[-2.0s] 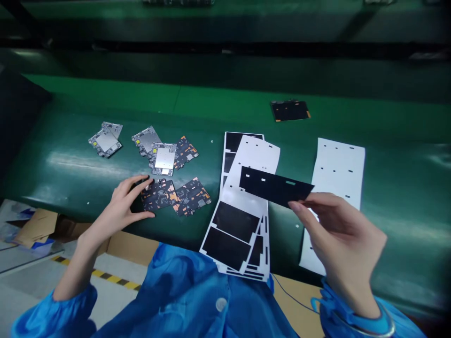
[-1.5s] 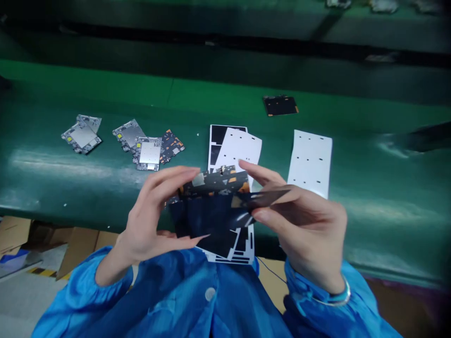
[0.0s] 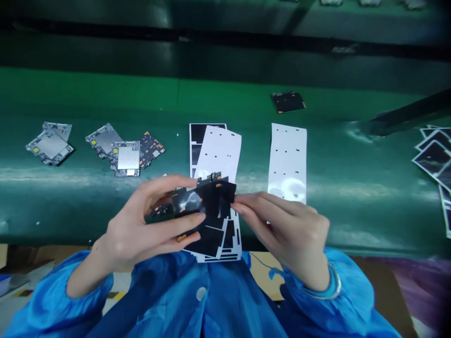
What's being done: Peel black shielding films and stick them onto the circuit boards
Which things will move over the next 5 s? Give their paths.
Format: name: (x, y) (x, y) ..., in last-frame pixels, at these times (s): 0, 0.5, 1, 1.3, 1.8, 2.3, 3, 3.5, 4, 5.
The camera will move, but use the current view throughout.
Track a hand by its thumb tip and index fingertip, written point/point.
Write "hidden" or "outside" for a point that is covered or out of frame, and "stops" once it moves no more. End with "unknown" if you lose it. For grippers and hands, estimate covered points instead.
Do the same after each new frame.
dark circuit board with copper pads: (200, 202) (341, 107) stops
dark circuit board with copper pads: (160, 195) (160, 195) (160, 195) (160, 195) (160, 195) (160, 195) (137, 206) (133, 201) (179, 212) (202, 217)
black shielding film: (204, 204) (341, 107) stops
black shielding film: hidden (211, 205) (215, 197) (213, 205) (250, 191) (202, 212) (225, 188) (232, 192) (183, 235) (213, 231)
white film backing sheet: (217, 167) (215, 181) (216, 178) (212, 180) (218, 180) (214, 174) stops
left hand: (194, 229)/(191, 195) (189, 156)/(184, 140) (198, 220)/(198, 226) (205, 222)/(210, 227) (194, 214)/(192, 208) (197, 226)/(202, 221) (125, 201)/(140, 193) (124, 214)/(136, 195) (190, 256)/(170, 190) (192, 273)/(182, 190)
right hand: (235, 204)/(232, 204) (199, 228)/(202, 182) (210, 220)/(203, 213) (217, 221)/(208, 223) (263, 192)/(261, 194) (222, 206)/(226, 202) (241, 197)/(246, 199) (247, 197)/(257, 201) (219, 225)/(226, 232) (238, 230)/(253, 236)

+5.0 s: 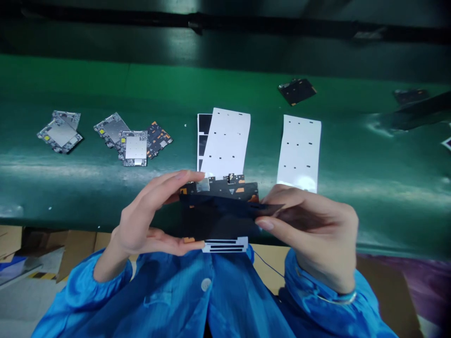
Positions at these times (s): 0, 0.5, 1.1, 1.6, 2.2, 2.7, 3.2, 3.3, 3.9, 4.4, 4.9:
dark circuit board with copper pads: (220, 195) (221, 202) (261, 86) stops
circuit board with silver shield: (133, 147) (133, 147) (133, 147) (133, 147) (133, 147) (133, 147) (133, 147) (133, 147) (132, 147) (214, 172) (218, 180)
black shielding film: (224, 217) (222, 206) (261, 86) stops
black shielding film: hidden hidden (220, 207) (221, 202) (218, 199) (297, 175) (213, 202) (210, 194) (239, 177) (214, 204) (224, 209)
white film backing sheet: (225, 155) (225, 155) (222, 164) (228, 162) (220, 163) (250, 172) stops
left hand: (201, 257)/(195, 174) (202, 224)/(219, 204) (194, 180)/(195, 174) (203, 214)/(202, 222) (212, 218)/(216, 227) (195, 223)/(190, 218) (212, 231)/(214, 205) (199, 209)/(197, 185) (144, 160)/(142, 140) (221, 236)/(186, 173) (223, 254)/(179, 166)
right hand: (250, 218)/(266, 223) (253, 199)/(251, 200) (209, 224)/(212, 178) (209, 224)/(220, 168) (224, 219)/(216, 224) (304, 187)/(302, 187) (238, 199)/(239, 200) (235, 196)/(238, 200) (262, 193)/(267, 193) (253, 200)/(269, 206) (257, 208)/(273, 208)

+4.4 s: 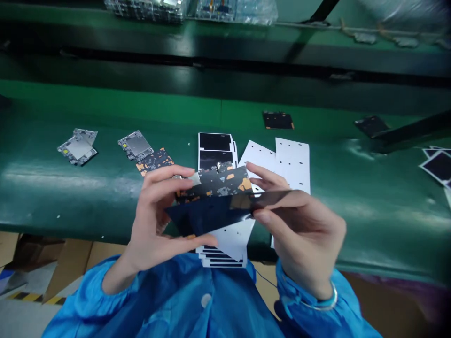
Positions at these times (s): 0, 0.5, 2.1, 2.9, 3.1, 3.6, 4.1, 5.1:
circuit board with silver shield: (215, 185) (219, 190) (231, 185) (218, 199) (220, 161) (228, 108) stops
black shielding film: (215, 212) (223, 217) (235, 217) (223, 201) (225, 162) (228, 108) stops
black shielding film: (215, 142) (215, 142) (215, 142) (215, 142) (215, 142) (215, 142) (215, 142) (234, 165)
white film backing sheet: (251, 178) (251, 178) (251, 178) (251, 178) (251, 178) (317, 187) (320, 175) (320, 175)
white backing sheet with black films: (215, 160) (215, 160) (215, 160) (215, 160) (215, 160) (220, 192) (220, 190) (232, 217)
left hand: (220, 242)/(193, 185) (223, 259)/(189, 180) (231, 258)/(198, 174) (221, 245)/(218, 232) (214, 187)/(215, 171) (211, 215)/(227, 192) (195, 170)/(193, 167) (222, 191)/(221, 194)
right hand: (248, 211)/(260, 215) (251, 218)/(262, 217) (260, 222)/(274, 224) (250, 216)/(250, 217) (259, 202)/(256, 191) (275, 206)/(271, 180) (219, 208)/(221, 178) (241, 191)/(233, 181)

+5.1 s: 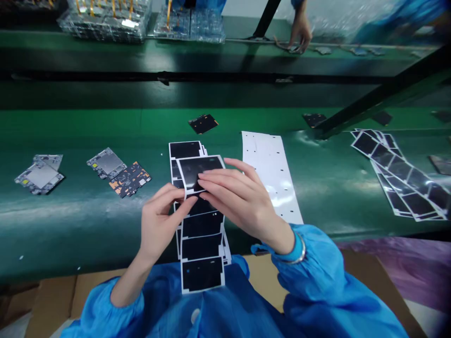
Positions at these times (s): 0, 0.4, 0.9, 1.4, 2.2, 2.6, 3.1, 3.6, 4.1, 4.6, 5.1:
dark circuit board with copper pads: (130, 179) (130, 179) (130, 179) (130, 179) (136, 198) (132, 202) (155, 192) (149, 192) (147, 189) (166, 187) (193, 177)
black shielding film: (200, 172) (198, 181) (199, 176) (183, 180) (204, 182) (215, 187) (176, 219) (189, 217) (193, 214) (193, 215) (195, 200)
white backing sheet with black films: (202, 221) (206, 223) (204, 219) (194, 213) stops
left hand: (192, 197)/(192, 201) (199, 200)/(204, 204) (200, 195)/(202, 198) (187, 202)/(194, 193) (130, 194)/(128, 200) (116, 207)/(135, 191) (176, 241)/(152, 183) (175, 251)/(154, 180) (175, 248)/(157, 179) (174, 246)/(153, 179) (177, 220)/(193, 200)
right hand: (207, 195)/(197, 188) (206, 196)/(202, 198) (209, 186)/(206, 192) (206, 191)/(199, 172) (224, 187)/(225, 187) (232, 187)/(238, 188) (203, 208)/(212, 209) (214, 211)/(222, 209) (218, 209)/(228, 209) (218, 210)/(231, 211) (219, 197)/(229, 202)

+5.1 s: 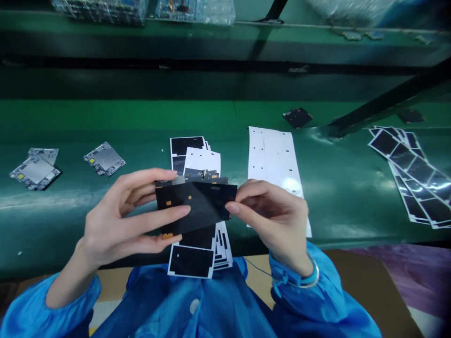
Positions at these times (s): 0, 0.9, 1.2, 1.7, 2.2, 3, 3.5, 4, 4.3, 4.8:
dark circuit board with copper pads: (193, 188) hidden hidden hidden (220, 114) stops
circuit board with silver shield: (104, 159) (104, 159) (104, 159) (104, 159) (104, 159) (104, 159) (104, 159) (104, 159) (104, 159) (135, 173)
black shielding film: (195, 206) (202, 210) (206, 212) (206, 212) (220, 115) stops
black shielding film: (195, 181) (195, 181) (195, 181) (195, 181) (195, 181) (200, 185) (229, 171) (188, 188) (192, 193) (215, 179)
white backing sheet with black films: (196, 237) (196, 237) (196, 237) (196, 237) (196, 237) (195, 220) (195, 207) (185, 214) stops
left hand: (175, 226)/(193, 208) (182, 241)/(155, 177) (183, 239)/(160, 178) (184, 237)/(171, 185) (209, 143)/(213, 115) (198, 203)/(196, 210) (186, 198)/(179, 192) (190, 212)/(198, 195) (179, 204)/(179, 190) (145, 183)/(139, 164)
right hand: (222, 202)/(234, 209) (230, 206)/(242, 206) (233, 207)/(247, 209) (235, 210)/(248, 210) (202, 209)/(209, 175) (206, 202)/(197, 205) (246, 170)/(243, 174) (223, 177)/(211, 167) (209, 187)/(215, 194) (233, 187)/(232, 189)

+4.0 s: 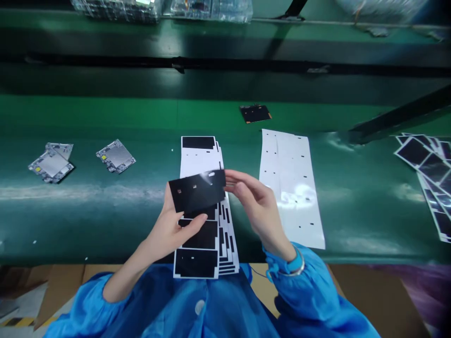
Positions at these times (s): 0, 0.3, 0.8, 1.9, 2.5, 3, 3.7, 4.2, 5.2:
circuit board with silver shield: (116, 156) (116, 156) (143, 171) hidden (208, 207) (215, 193) (233, 113) stops
black shielding film: (198, 190) (200, 195) (226, 183) (209, 226) (217, 228) (223, 223) (233, 113) stops
black shielding film: (199, 212) (199, 212) (199, 212) hidden hidden hidden (200, 200) (204, 198) (185, 201)
white backing sheet with black films: (197, 218) (197, 218) (197, 218) (197, 218) (197, 218) (197, 218) (199, 204) (201, 208) (202, 211)
left hand: (199, 214)/(207, 197) (188, 204)/(188, 190) (154, 182)/(149, 162) (194, 251)/(165, 199) (195, 257)/(164, 195) (191, 243)/(191, 237) (188, 168)/(185, 154) (193, 218)/(195, 221) (188, 223)/(193, 202)
right hand: (236, 180)/(224, 169) (220, 190)/(226, 197) (245, 191)/(245, 194) (240, 221)/(251, 223) (248, 223)/(263, 227) (247, 222)/(258, 230) (197, 217)/(196, 184) (205, 216)/(193, 211) (219, 202)/(214, 184)

